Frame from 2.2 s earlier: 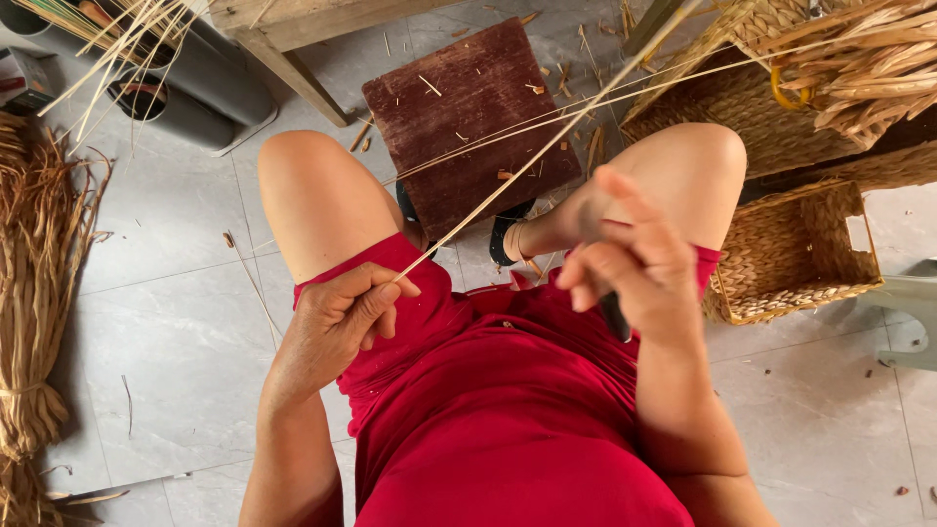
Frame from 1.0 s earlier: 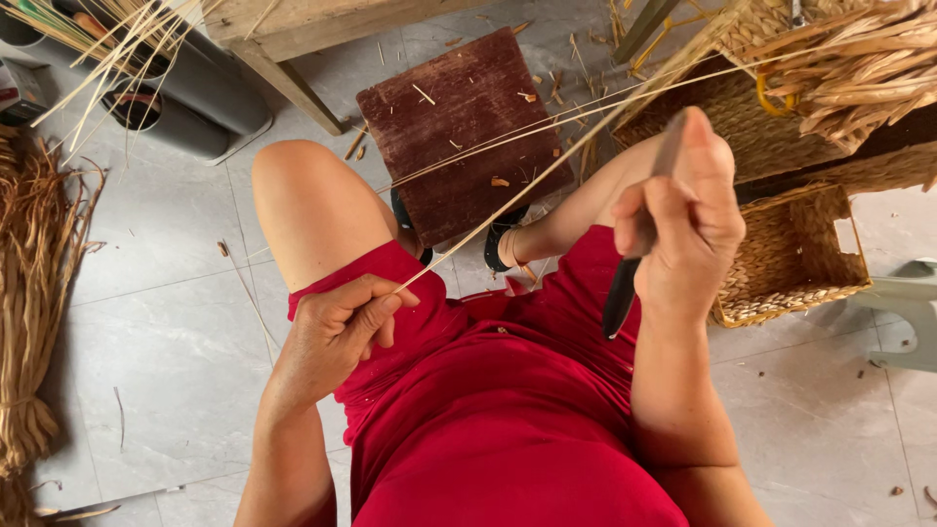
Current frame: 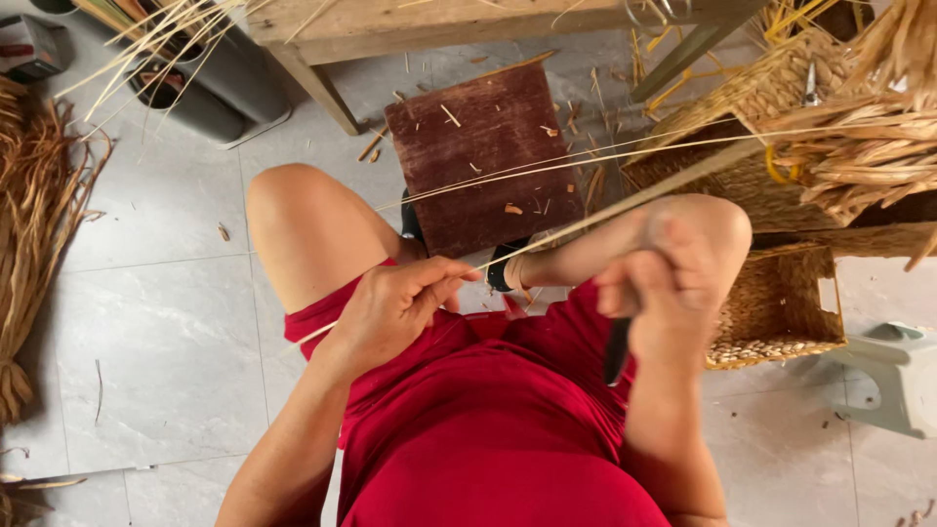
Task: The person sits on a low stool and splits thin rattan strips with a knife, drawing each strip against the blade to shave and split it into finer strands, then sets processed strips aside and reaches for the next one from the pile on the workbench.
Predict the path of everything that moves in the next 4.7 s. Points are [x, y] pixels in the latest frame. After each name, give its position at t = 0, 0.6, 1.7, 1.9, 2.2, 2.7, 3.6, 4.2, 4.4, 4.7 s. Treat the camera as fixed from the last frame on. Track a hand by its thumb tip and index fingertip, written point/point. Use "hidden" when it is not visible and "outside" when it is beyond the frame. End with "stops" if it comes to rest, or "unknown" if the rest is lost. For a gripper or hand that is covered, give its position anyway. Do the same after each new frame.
black-handled knife: [627, 300] [791, 218] [720, 211] [760, 217] [569, 221] [582, 214] [589, 219] [663, 216] [609, 216] [596, 214]
thin pale rattan strip: [615, 209] [692, 189] [721, 158] [677, 143] [687, 155] [648, 120] [667, 128] [658, 139] [665, 133] [648, 129]
left hand: [454, 283]/[469, 272] [410, 272]/[430, 276] [438, 249]/[457, 251] [445, 240]/[462, 239] [493, 225]/[506, 224] [474, 230]/[487, 237] [503, 203]/[515, 207] [493, 203]/[506, 209] [505, 204]/[520, 200] [498, 198]/[513, 199]
right hand: [638, 252]/[645, 217] [825, 160]/[824, 134] [743, 163]/[733, 146] [778, 169]/[785, 130] [562, 208]/[550, 182] [572, 193]/[555, 178] [577, 194]/[570, 174] [652, 181]/[653, 143] [602, 183]/[588, 163] [591, 181]/[583, 163]

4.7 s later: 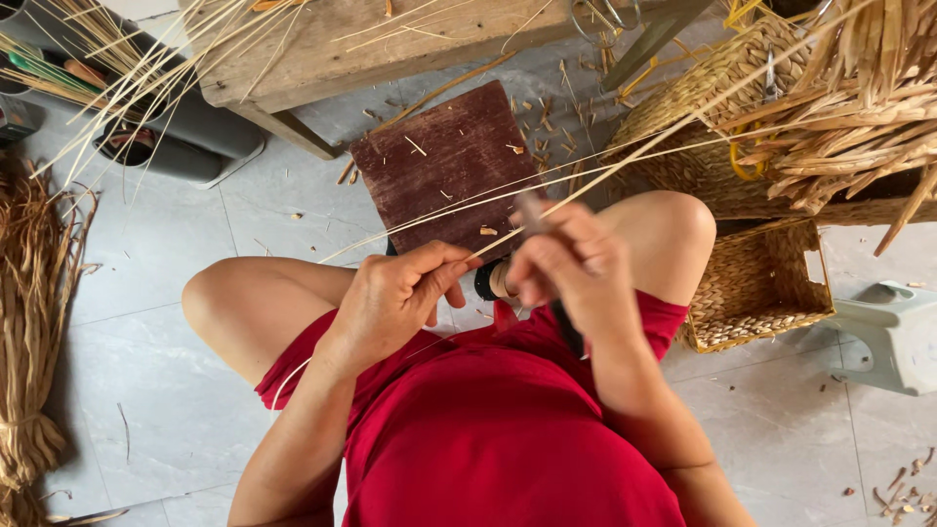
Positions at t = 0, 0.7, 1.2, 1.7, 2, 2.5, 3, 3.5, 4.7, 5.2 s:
black-handled knife: [550, 268] [544, 279] [526, 277] [540, 275] [611, 233] [609, 235] [541, 264] [540, 259] [611, 228] [529, 266]
thin pale rattan strip: [589, 186] [607, 192] [584, 185] [591, 192] [593, 184] [586, 182] [578, 174] [560, 174] [600, 167] [577, 187]
left hand: [455, 267]/[470, 262] [476, 258]/[490, 253] [458, 261]/[473, 259] [464, 258]/[479, 258] [434, 254]/[448, 250] [431, 266]/[449, 272] [442, 261]/[459, 259] [429, 263]/[445, 269] [409, 273]/[421, 274] [413, 274]/[424, 274]
right hand: [543, 237]/[533, 219] [541, 243]/[532, 211] [514, 247]/[503, 229] [540, 238]/[530, 208] [593, 193]/[586, 170] [604, 188]/[596, 171] [524, 228]/[512, 216] [526, 219]/[517, 205] [614, 175]/[603, 159] [514, 231]/[497, 218]

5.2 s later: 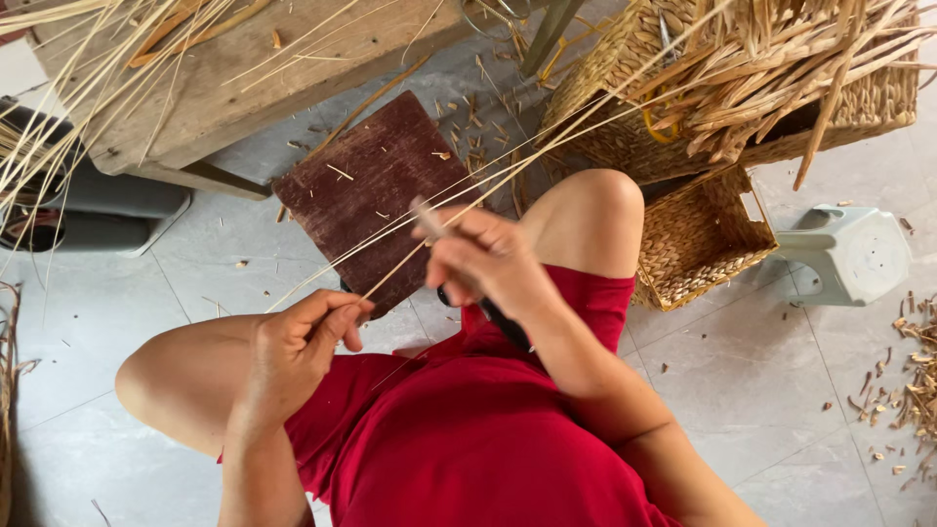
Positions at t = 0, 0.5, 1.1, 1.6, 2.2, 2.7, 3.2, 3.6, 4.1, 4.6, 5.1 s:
black-handled knife: [468, 272] [481, 278] [480, 270] [476, 259] [491, 262] [696, 186] [659, 161] [648, 147] [589, 170] [515, 187] [500, 192]
thin pale rattan strip: [498, 184] [463, 174] [471, 165] [463, 159] [528, 143] [551, 166] [531, 145] [491, 97] [531, 148] [510, 145] [489, 149]
left hand: [354, 305]/[367, 302] [357, 292]/[365, 286] [345, 289]/[346, 275] [330, 289]/[325, 275] [212, 306]/[217, 293] [188, 316]/[191, 310] [177, 313]/[192, 310] [203, 301]/[199, 296] [179, 161]/[177, 156] outside outside
right hand: [445, 241]/[427, 231] [456, 243]/[443, 217] [452, 257]/[450, 178] [449, 249]/[433, 192] [472, 210]/[464, 189] [723, 86]/[713, 74] [678, 91]/[672, 96] [654, 84]/[647, 80] [587, 104]/[571, 104] [490, 141]/[470, 142] [469, 145]/[449, 150]

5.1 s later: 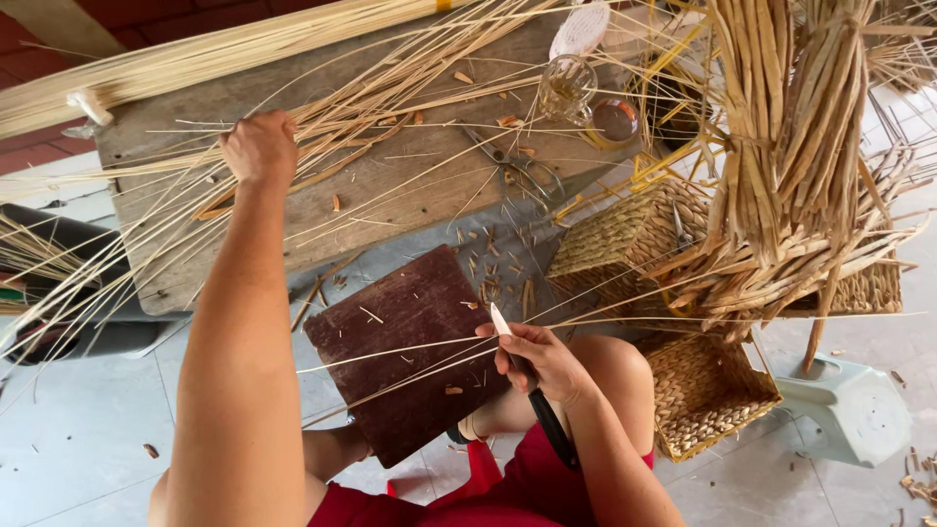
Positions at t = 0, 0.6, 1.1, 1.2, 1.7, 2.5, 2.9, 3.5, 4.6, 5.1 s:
black-handled knife: [531, 384] [532, 430] outside outside outside outside outside outside outside outside
thin pale rattan strip: [520, 331] [548, 351] [533, 461] stops
thin pale rattan strip: [359, 48] [104, 37] outside outside outside outside outside outside outside outside
left hand: [287, 104]/[296, 121] [38, 127]/[49, 110] outside outside outside outside outside outside outside outside
right hand: [505, 335]/[484, 333] [513, 375]/[493, 370] outside/[482, 513] outside outside outside outside outside outside outside

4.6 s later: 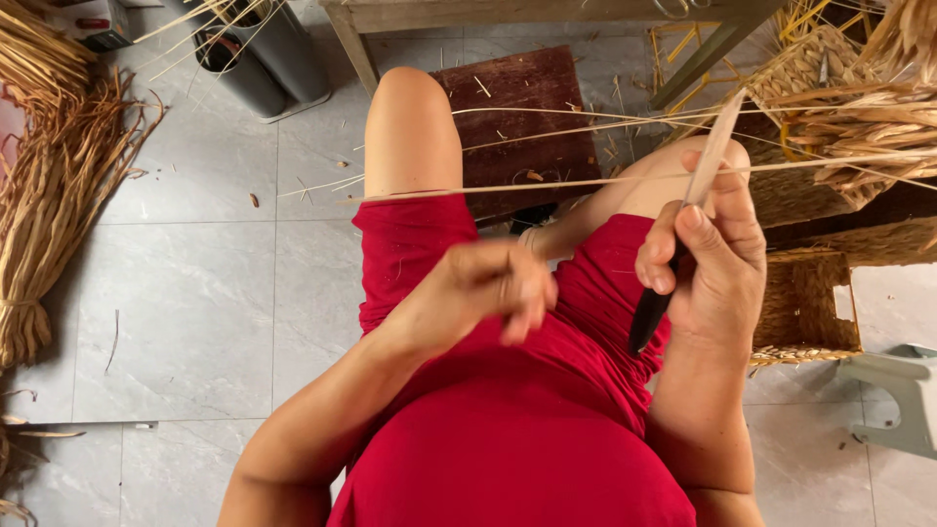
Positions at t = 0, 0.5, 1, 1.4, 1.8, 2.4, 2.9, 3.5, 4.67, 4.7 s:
black-handled knife: [688, 222] [699, 223] [674, 225] [685, 222] [634, 226] [552, 254] [540, 257] [546, 252] [520, 273] [515, 277]
thin pale rattan strip: [674, 176] [679, 177] [694, 181] [668, 179] [639, 178] [616, 173] [620, 184] [600, 175] [597, 189] [598, 187]
left hand: [534, 296]/[532, 310] [477, 213]/[465, 186] [499, 175]/[508, 177] [394, 155]/[395, 166] [276, 202]/[278, 178] [467, 232]/[476, 222] [470, 240]/[471, 239] [457, 254]/[468, 273] stops
right hand: [694, 211]/[693, 161] [703, 214]/[701, 168] [675, 219]/[669, 176] [686, 212]/[683, 171] [628, 215]/[622, 168] [541, 241]/[537, 193] [532, 248]/[526, 208] [536, 245]/[527, 214] [518, 267]/[505, 227] [514, 269]/[500, 230]

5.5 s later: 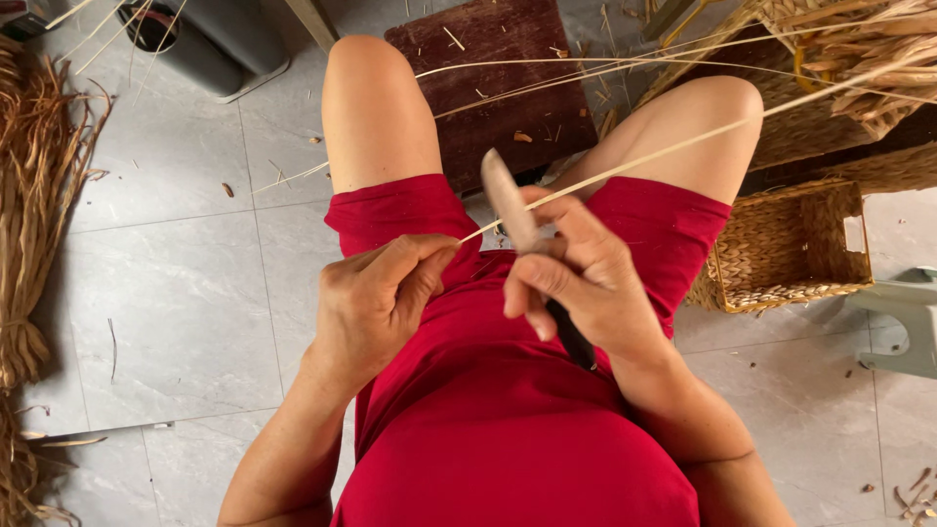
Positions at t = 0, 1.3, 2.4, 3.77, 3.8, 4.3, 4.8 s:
black-handled knife: [536, 261] [538, 260] [542, 255] [572, 232] [577, 228] [517, 268] [601, 204]
thin pale rattan strip: [615, 171] [609, 186] [606, 174] [597, 169] [596, 169] [596, 166] [598, 153]
left hand: [449, 253]/[446, 246] [456, 244]/[455, 230] [452, 254]/[449, 248] [446, 258]/[447, 253] [444, 258]/[443, 254] [447, 258]/[446, 255] [398, 263]/[399, 260]
right hand: [524, 257]/[511, 201] [527, 254]/[507, 201] [535, 245]/[513, 203] [567, 219]/[544, 188] [573, 213]/[550, 180] [511, 255]/[490, 221] [604, 189]/[588, 146]

